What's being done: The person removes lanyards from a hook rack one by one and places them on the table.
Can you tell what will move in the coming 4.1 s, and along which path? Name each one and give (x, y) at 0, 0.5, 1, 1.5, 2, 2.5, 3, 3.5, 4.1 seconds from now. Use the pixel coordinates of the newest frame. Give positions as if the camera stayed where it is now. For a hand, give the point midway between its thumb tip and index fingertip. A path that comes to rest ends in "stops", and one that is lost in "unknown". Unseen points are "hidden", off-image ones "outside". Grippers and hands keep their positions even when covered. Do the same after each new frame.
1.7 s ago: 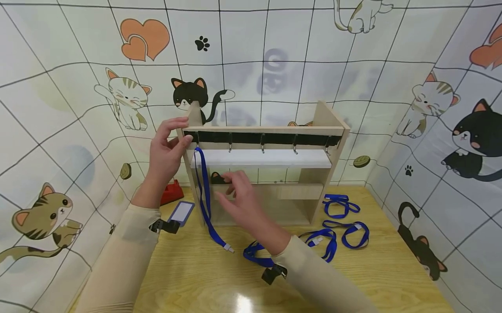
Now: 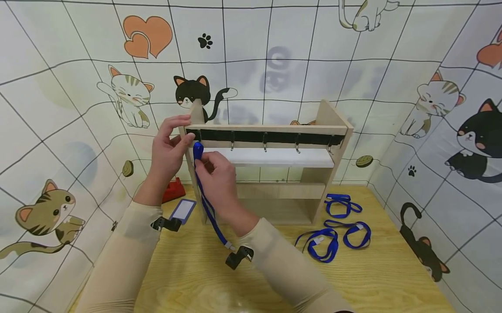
blue lanyard with clear clip: (205, 199) (199, 188) (193, 191) (208, 207) (219, 227) (214, 241) (220, 249) (227, 252) (227, 257)
right hand: (198, 161) (196, 152) (193, 159) (201, 175) (202, 196) (201, 213) (209, 227) (217, 239) (219, 244)

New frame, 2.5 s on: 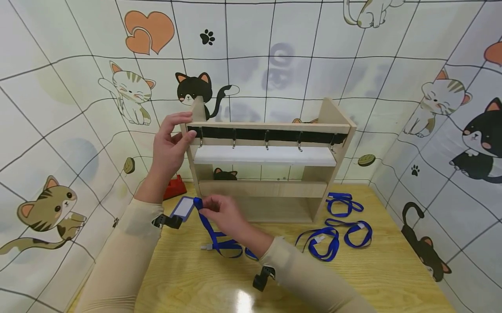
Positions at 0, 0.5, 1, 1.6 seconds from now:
blue lanyard with clear clip: (215, 239) (221, 247) (227, 251) (228, 255)
right hand: (202, 211) (210, 226) (218, 237) (219, 242)

